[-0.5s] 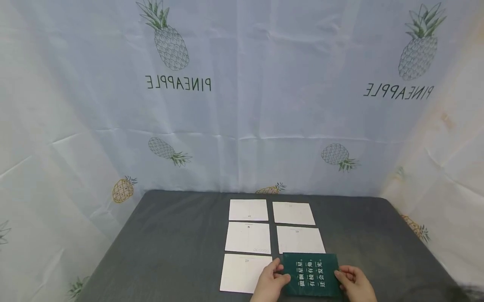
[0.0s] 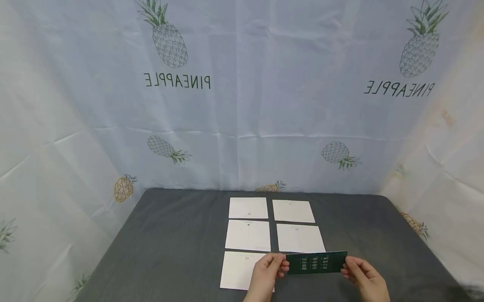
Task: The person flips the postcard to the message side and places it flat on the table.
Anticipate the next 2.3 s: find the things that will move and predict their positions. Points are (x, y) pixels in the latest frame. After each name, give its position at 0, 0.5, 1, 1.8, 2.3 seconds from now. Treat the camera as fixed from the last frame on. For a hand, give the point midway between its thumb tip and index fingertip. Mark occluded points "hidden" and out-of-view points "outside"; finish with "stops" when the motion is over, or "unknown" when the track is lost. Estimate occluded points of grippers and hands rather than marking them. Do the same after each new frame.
postcard with dark green front and white back: (315, 263) (316, 264) (313, 275) (308, 275) (309, 275)
left hand: (287, 261) (289, 265) (289, 280) (286, 289) (287, 285)
right hand: (347, 260) (343, 263) (335, 277) stops

